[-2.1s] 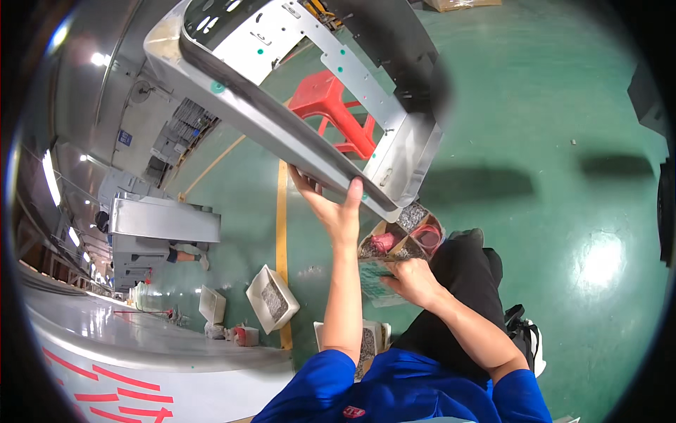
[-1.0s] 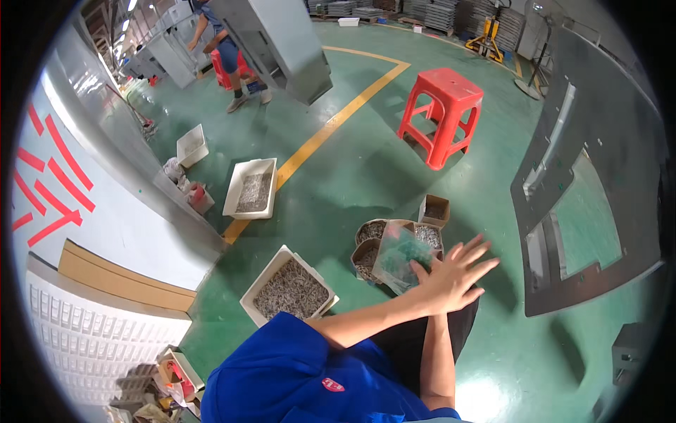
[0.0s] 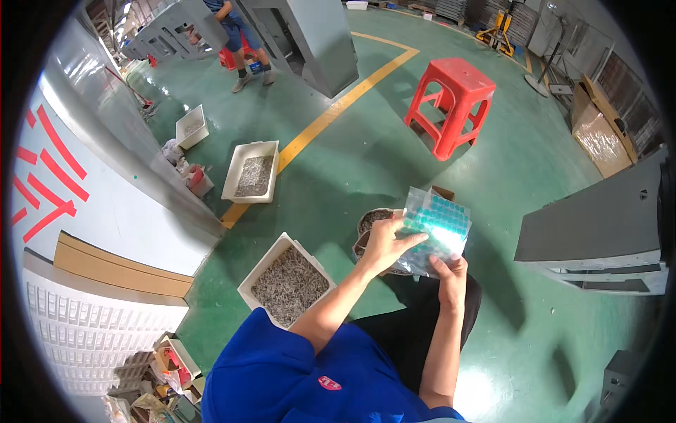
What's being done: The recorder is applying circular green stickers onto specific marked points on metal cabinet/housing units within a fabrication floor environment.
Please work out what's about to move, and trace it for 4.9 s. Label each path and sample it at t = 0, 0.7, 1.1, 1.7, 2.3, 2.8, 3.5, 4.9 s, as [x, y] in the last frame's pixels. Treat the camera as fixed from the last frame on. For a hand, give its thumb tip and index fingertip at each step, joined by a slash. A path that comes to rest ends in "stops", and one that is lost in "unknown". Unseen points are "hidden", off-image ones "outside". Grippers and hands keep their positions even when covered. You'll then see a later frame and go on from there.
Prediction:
gray metal cabinet housing: [306, 42] [319, 56] [336, 55] [338, 52] [341, 53] [302, 40] [364, 49] [385, 64]
clear sheets of green dot stickers: [433, 233] [425, 245] [423, 238] [421, 239] [422, 236] [414, 247] [414, 250] [399, 251]
left hand: [425, 237]/[423, 227] [337, 79]/[315, 73] [391, 79]/[366, 72] [425, 86]/[397, 78] [350, 117]/[318, 94] [310, 91]/[247, 82] [310, 96]/[296, 73] outside
right hand: [433, 258]/[438, 244] [430, 258]/[433, 250] [426, 259]/[429, 252] [423, 261]/[425, 255] [422, 260]/[424, 260] [423, 259]/[425, 258] [424, 264]/[425, 259] [415, 270]/[415, 258]

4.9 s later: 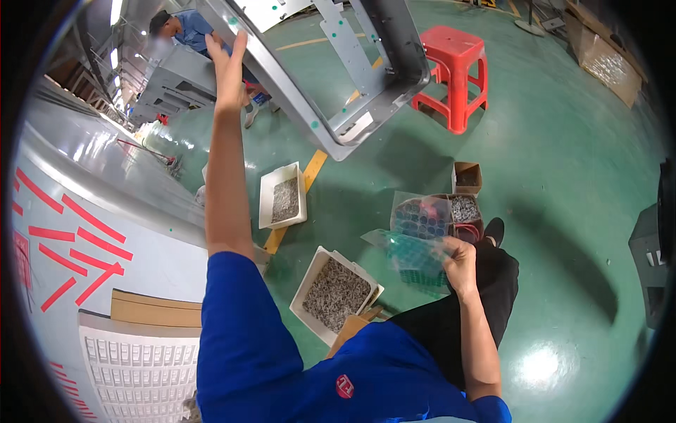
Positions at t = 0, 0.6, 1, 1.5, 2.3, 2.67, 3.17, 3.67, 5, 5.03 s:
gray metal cabinet housing: [327, 69] [339, 34] [363, 32] [407, 52] [433, 51] [470, 57] [460, 53] [477, 84] [539, 77] [539, 77]
clear sheets of green dot stickers: [414, 241] [412, 242] [415, 223] [396, 245] [394, 250] [396, 250] [398, 247] [395, 251] [422, 240] [423, 236]
left hand: [245, 37]/[209, 43] outside/[230, 7] outside/[236, 7] [276, 1]/[246, 1] [356, 64]/[327, 41] [352, 68]/[337, 60] [363, 79]/[340, 69] [422, 127]/[402, 94] [513, 310]/[515, 288] [514, 308]/[514, 288]
right hand: [435, 256]/[432, 245] [432, 251]/[433, 242] [430, 251]/[432, 245] [425, 259]/[424, 250] [419, 262]/[419, 254] [423, 263]/[423, 255] [423, 262]/[424, 254] [420, 263]/[419, 256] [431, 250]/[438, 248] [431, 250]/[439, 248]

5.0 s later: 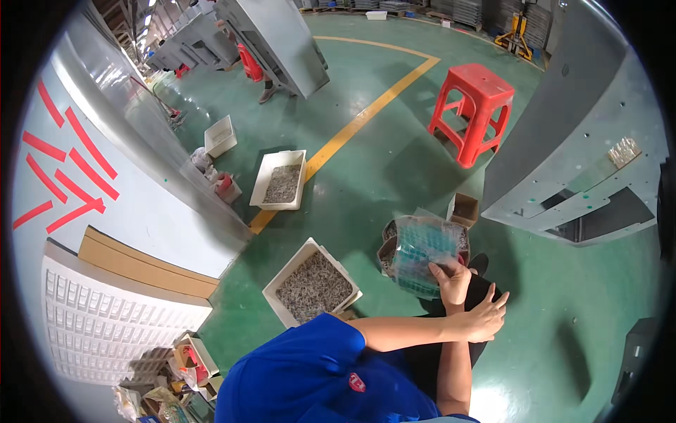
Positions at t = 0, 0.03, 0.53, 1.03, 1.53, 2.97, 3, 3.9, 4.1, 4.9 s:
gray metal cabinet housing: [275, 44] [275, 44] [275, 44] [275, 44] [275, 44] [275, 44] [275, 44] [349, 11] [353, 24] [284, 57]
clear sheets of green dot stickers: [425, 254] [426, 251] [438, 251] [428, 255] [430, 251] [438, 246] [437, 246] [455, 241] [452, 245] [440, 245]
left hand: [489, 338]/[495, 318] [490, 336]/[494, 318] [489, 307]/[486, 296] [497, 298]/[496, 287] [492, 289]/[487, 278] [490, 301]/[488, 289] [491, 301]/[488, 289] [417, 93]/[424, 74] [403, 90]/[417, 69] [303, 129]/[253, 108]
right hand: [431, 265]/[437, 265] [431, 266]/[438, 266] [453, 254]/[455, 251] [458, 264]/[458, 258] [454, 261]/[453, 251] [450, 268]/[459, 249] [449, 267]/[457, 249] [461, 246]/[465, 238] stops

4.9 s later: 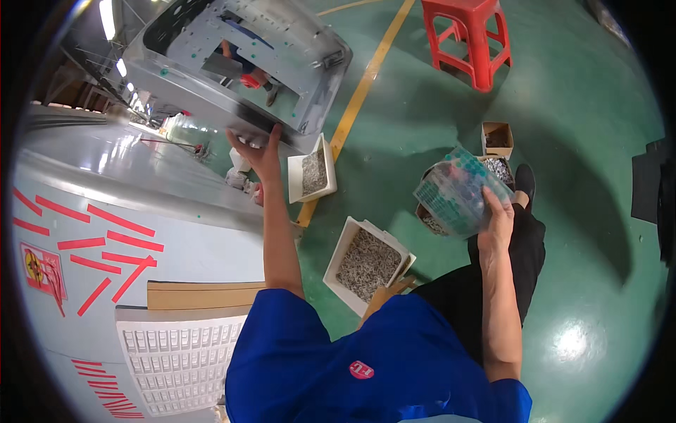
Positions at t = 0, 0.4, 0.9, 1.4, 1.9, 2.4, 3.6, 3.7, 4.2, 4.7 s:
gray metal cabinet housing: [243, 69] [273, 49] [316, 31] [320, 40] [316, 44] [323, 27] [436, 34] [472, 27] [569, 61] [569, 61]
clear sheets of green dot stickers: [462, 192] [472, 190] [460, 195] [465, 193] [454, 200] [464, 195] [442, 204] [436, 205] [430, 221] [445, 198]
left hand: [279, 128]/[229, 131] [291, 112]/[250, 104] [313, 98]/[275, 80] [308, 103]/[278, 80] [298, 109]/[270, 87] [316, 104]/[285, 78] [490, 173]/[450, 128] [511, 193]/[500, 156] [532, 204]/[536, 179] [539, 228]/[548, 220]
right hand: [486, 189]/[488, 180] [490, 190]/[491, 181] [488, 191]/[490, 181] [487, 192]/[489, 181] [485, 193]/[486, 182] [483, 194]/[485, 184] [477, 200]/[477, 190] [474, 205]/[474, 194] [445, 219]/[445, 203] [488, 208]/[487, 197]

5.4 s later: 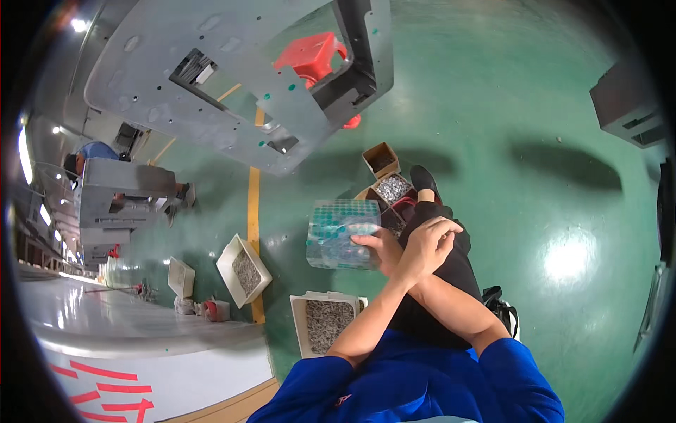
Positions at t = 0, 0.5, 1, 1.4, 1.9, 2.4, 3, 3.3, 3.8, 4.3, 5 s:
clear sheets of green dot stickers: [343, 233] [328, 224] [356, 217] [380, 210] [360, 238] [363, 261] [466, 272] [555, 235] [633, 243] hidden hidden
black shoulder bag: [499, 312] [499, 312] [499, 312] [499, 312] [499, 312] [499, 312] [481, 339] [489, 339] [550, 341] hidden hidden
left hand: [454, 235]/[459, 230] [440, 244]/[441, 223] [439, 224]/[441, 211] [357, 216]/[338, 187] [358, 242]/[350, 230] [357, 250]/[353, 240] [462, 264]/[464, 257] [555, 226]/[555, 221] [636, 232]/[635, 226] unknown
right hand: [355, 237]/[349, 231] [355, 229]/[351, 218] [371, 220]/[370, 208] [368, 224]/[369, 209] [518, 281]/[515, 266] [509, 335]/[501, 334] [499, 299]/[488, 300] [510, 307]/[504, 304] [544, 377]/[545, 374] unknown

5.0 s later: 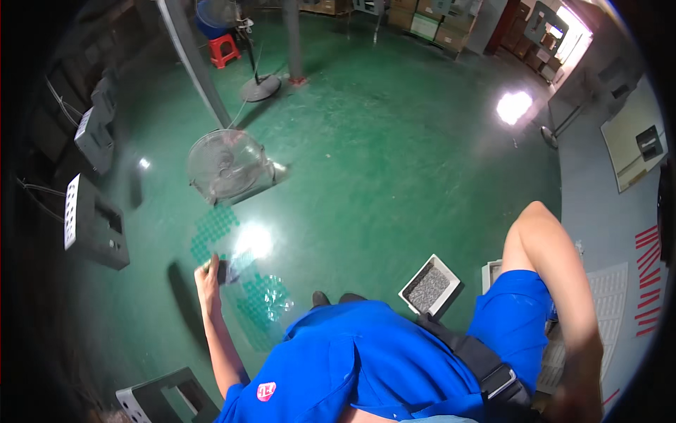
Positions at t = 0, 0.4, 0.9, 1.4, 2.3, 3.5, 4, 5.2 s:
clear sheets of green dot stickers: [243, 275] [355, 89] [371, 29] [384, 11] outside outside outside [347, 26]
left hand: [229, 245]/[239, 257] [343, 80]/[348, 88] [366, 32]/[367, 33] [378, 11]/[379, 13] outside outside outside [349, 25]/[349, 25]
right hand: outside [529, 213]/[525, 180] [380, 18]/[385, 5] [390, 9]/[393, 2] outside outside outside [350, 25]/[351, 24]

